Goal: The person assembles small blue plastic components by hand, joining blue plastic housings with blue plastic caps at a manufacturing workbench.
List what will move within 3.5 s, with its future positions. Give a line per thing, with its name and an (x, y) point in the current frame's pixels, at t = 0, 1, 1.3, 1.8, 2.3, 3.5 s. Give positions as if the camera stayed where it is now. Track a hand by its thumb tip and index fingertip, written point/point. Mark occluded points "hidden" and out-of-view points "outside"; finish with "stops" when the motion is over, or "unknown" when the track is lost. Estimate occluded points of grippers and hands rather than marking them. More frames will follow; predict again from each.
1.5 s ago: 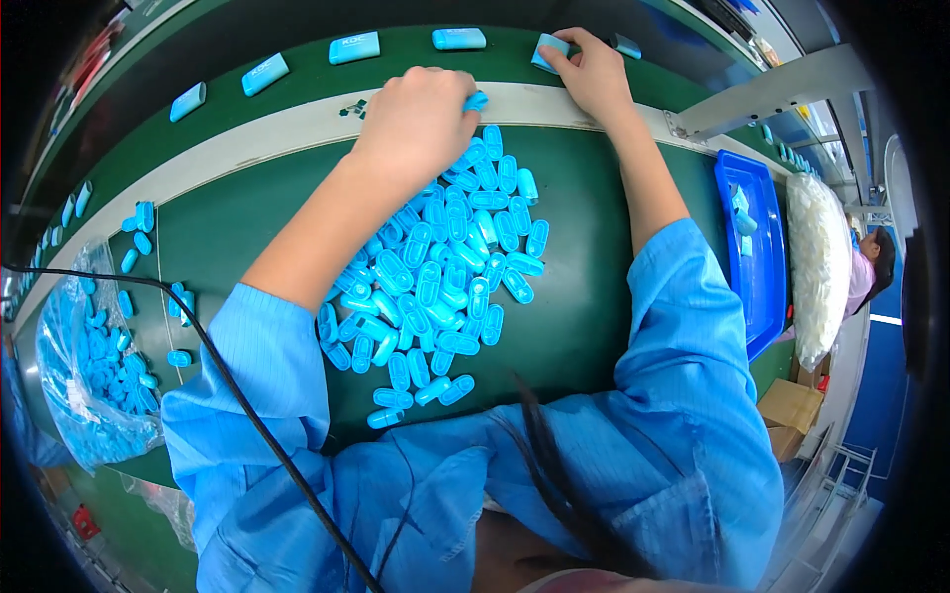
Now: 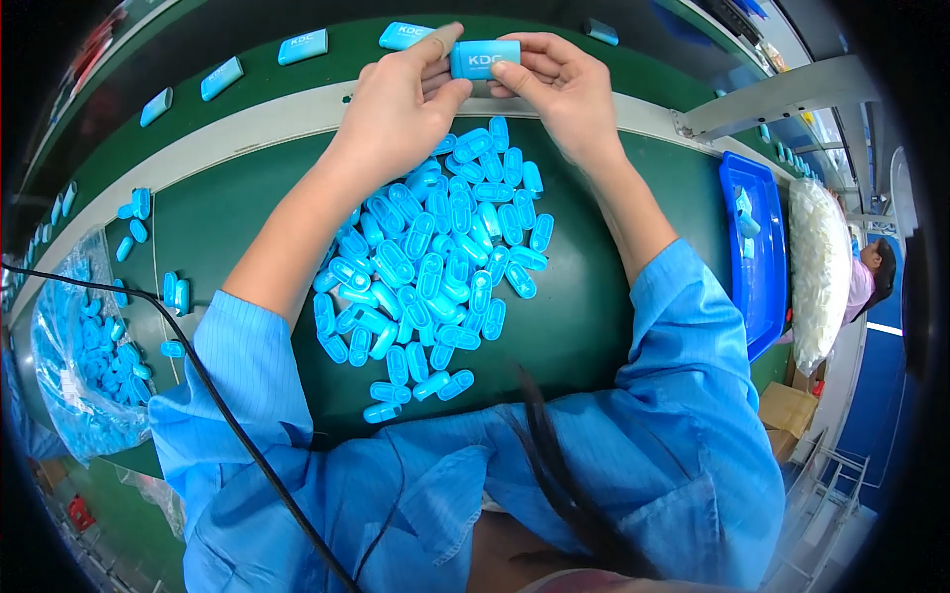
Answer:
blue KDC housing: (485, 59) (256, 56) stops
blue KDC housing: (601, 31) (553, 47) (514, 74) (505, 75) (502, 76) (385, 26)
blue oval cap: hidden (485, 101) (464, 63) (463, 63) (471, 71) hidden
left hand: (464, 82)/(462, 33) (478, 117)/(475, 94) (470, 79)/(470, 60) (465, 74)/(465, 60) (472, 87)/(465, 62) (391, 136)/(396, 101)
right hand: (498, 68)/(498, 43) (546, 57)/(543, 27) (507, 75)/(497, 55) (503, 81)/(499, 63) (503, 90)/(503, 62) (411, 419)/(377, 415)

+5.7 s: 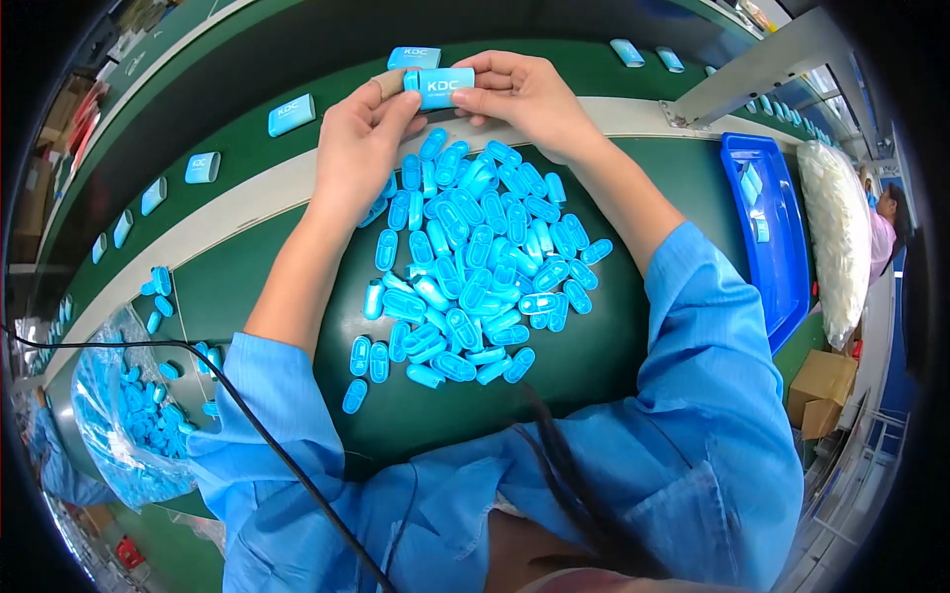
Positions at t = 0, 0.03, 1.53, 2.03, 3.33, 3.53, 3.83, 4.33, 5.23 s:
blue KDC housing: (445, 87) (448, 86) (322, 107) stops
blue KDC housing: (626, 52) (626, 52) (611, 65) (501, 90) (510, 67) (497, 61) stops
blue KDC housing: (669, 59) (669, 59) (669, 59) (669, 59) (669, 59) (669, 59) (608, 50) (542, 105) (516, 121)
blue oval cap: hidden hidden (465, 93) (459, 85) (487, 68) hidden hidden hidden hidden
blue oval cap: hidden hidden hidden hidden hidden hidden (479, 162) (462, 88) (463, 94)
left hand: (413, 92)/(415, 72) (414, 92)/(416, 72) (463, 115)/(470, 89) (462, 95)/(463, 85) (472, 121)/(475, 54) (467, 183)/(467, 150) (479, 172)/(479, 145) (471, 99)/(469, 86) (488, 125)/(460, 69)
right hand: (455, 96)/(448, 75) (455, 95)/(447, 74) (604, 68)/(596, 45) (512, 99)/(500, 84) (519, 73)/(517, 58) (526, 48)/(532, 43) (600, 48)/(613, 34) (510, 92)/(498, 77) (499, 109)/(493, 75)

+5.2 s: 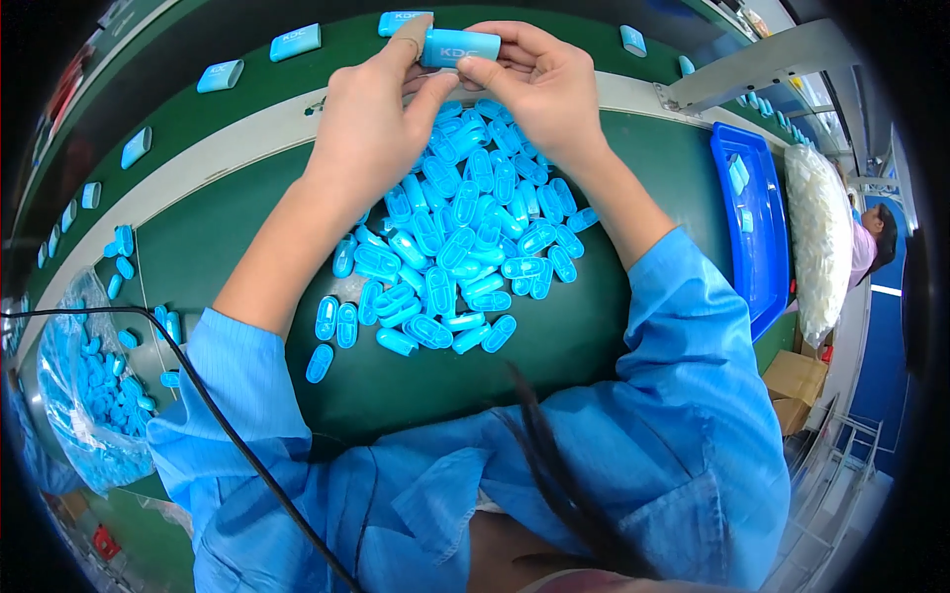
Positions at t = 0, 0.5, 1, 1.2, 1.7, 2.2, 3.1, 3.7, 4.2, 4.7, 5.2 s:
blue KDC housing: (462, 49) (491, 21) (329, 42) stops
blue KDC housing: (632, 42) (632, 42) (616, 44) (534, 33) (465, 56) (468, 57) (420, 14) stops
blue KDC housing: hidden hidden hidden hidden hidden hidden (735, 172) (623, 65) (431, 55) (418, 59) (404, 21)
blue KDC housing: (687, 67) (687, 67) (687, 67) (687, 67) (687, 67) (687, 67) (687, 67) (687, 67) (687, 67) (687, 67) (606, 37)
blue oval cap: hidden hidden (445, 75) (430, 59) (435, 45) (435, 57) hidden hidden hidden hidden hidden
blue oval cap: hidden hidden hidden hidden hidden hidden (473, 86) (409, 64) (397, 53) (399, 57) hidden
left hand: (451, 80)/(427, 22) (445, 102)/(431, 88) (443, 88)/(454, 52) (434, 64)/(439, 41) (437, 58)/(436, 36) (446, 80)/(439, 56) (467, 93)/(498, 68) (403, 70)/(419, 55) (399, 66)/(398, 49) (411, 80)/(393, 46) (328, 119)/(317, 112)
right hand: (465, 64)/(463, 31) (502, 24)/(507, 9) (610, 33)/(622, 25) (535, 28)/(531, 16) (477, 64)/(471, 42) (479, 73)/(478, 34) (734, 133)/(742, 132) (628, 83)/(626, 56) (443, 64)/(436, 40) (439, 73)/(444, 37) outside

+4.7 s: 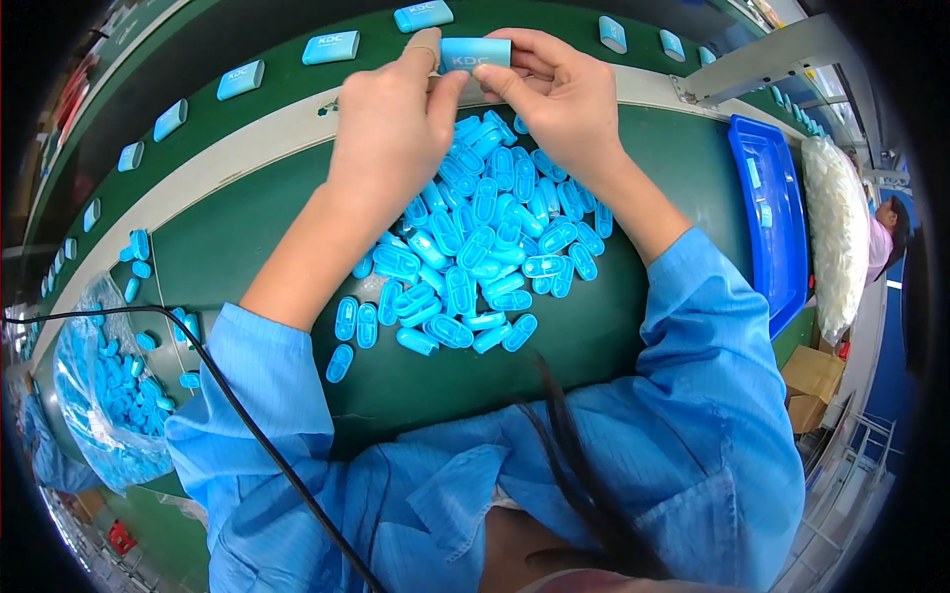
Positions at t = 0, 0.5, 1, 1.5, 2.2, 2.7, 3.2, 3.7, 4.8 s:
blue KDC housing: (475, 56) (461, 18) stops
blue KDC housing: (612, 34) (603, 32) (594, 31) (483, 48) (467, 63) (466, 62) (452, 38) (299, 61) (299, 61)
blue KDC housing: (672, 46) (672, 46) (672, 46) (672, 46) (672, 46) (672, 46) (672, 46) (583, 22) (477, 72)
blue oval cap: hidden (383, 135) (397, 103) (437, 59) (435, 55) (437, 57) (427, 37) hidden hidden
blue oval cap: hidden (356, 167) (356, 167) (356, 167) hidden hidden hidden (354, 159) (443, 66)
left hand: (458, 78)/(438, 44) (369, 116)/(356, 109) (386, 116)/(376, 86) (437, 77)/(429, 53) (440, 67)/(433, 45) (442, 77)/(436, 52) (423, 89)/(409, 26) (347, 172)/(351, 145) (445, 82)/(444, 56)
right hand: (485, 73)/(487, 37) (520, 2)/outside (585, 29)/(598, 16) (485, 52)/(477, 32) (483, 68)/(469, 48) (477, 68)/(473, 45) (463, 47)/(462, 22) (582, 7)/outside (479, 78)/(469, 52)

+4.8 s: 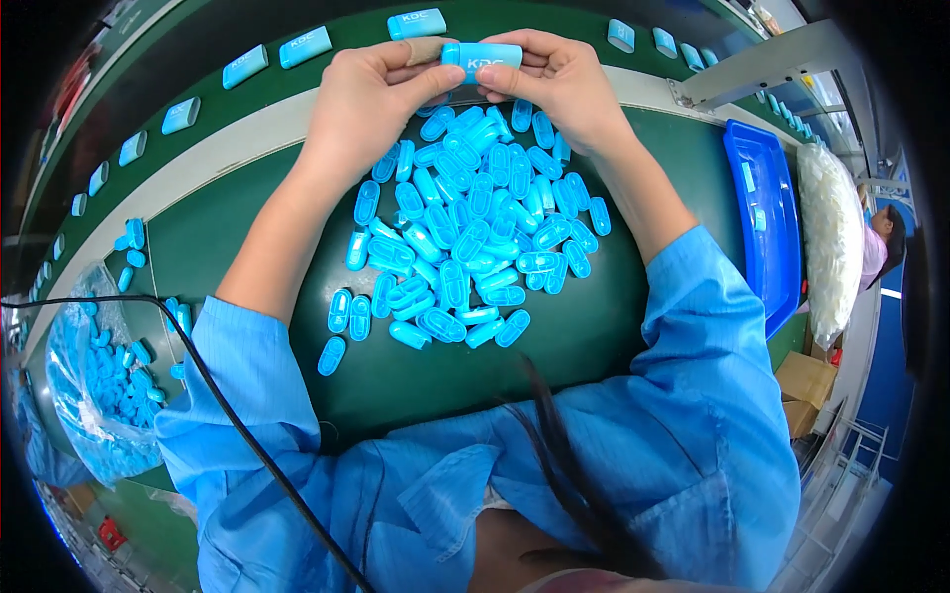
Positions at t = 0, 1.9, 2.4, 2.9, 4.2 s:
blue KDC housing: (487, 62) (447, 106) (448, 8) stops
blue KDC housing: (620, 36) (620, 36) (620, 36) (494, 45) (485, 58)
blue oval cap: hidden hidden (449, 95) (451, 59) (454, 56)
left hand: (453, 74)/(451, 49) outside (433, 97)/(425, 82) (448, 66)/(450, 39) (450, 75)/(452, 42)
right hand: (486, 72)/(477, 47) (430, 113)/(421, 108) outside (508, 52)/(496, 18) (501, 70)/(494, 37)

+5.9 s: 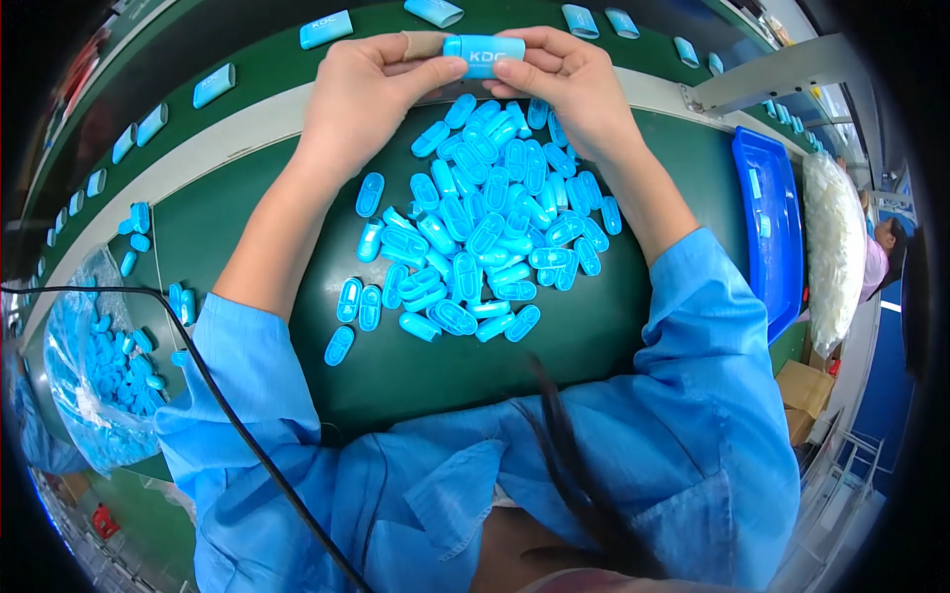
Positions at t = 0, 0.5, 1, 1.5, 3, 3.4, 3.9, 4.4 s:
blue KDC housing: (488, 56) (472, 36) (454, 7) stops
blue KDC housing: (580, 21) (580, 21) (547, 14) (500, 43) (453, 17) (437, 13) stops
blue KDC housing: (622, 22) (622, 22) (622, 22) (622, 22) hidden (532, 3) (494, 43) (487, 51)
blue oval cap: (370, 194) (370, 194) (380, 176) (447, 44) (431, 20) hidden hidden hidden
blue oval cap: (430, 139) (430, 139) (430, 139) (430, 139) (430, 139) (430, 130) (442, 46) (450, 46)
left hand: (457, 65)/(455, 46) (454, 68)/(428, 10) (382, 184)/(370, 165) (448, 56)/(448, 29) (420, 115)/(408, 74) (422, 145)/(414, 116) (441, 48)/(438, 35) (449, 62)/(448, 38)
right hand: (501, 63)/(492, 40) (482, 45)/(482, 22) outside (505, 47)/(494, 29) (462, 20)/(464, 6) outside (503, 51)/(494, 37) (499, 58)/(492, 39)

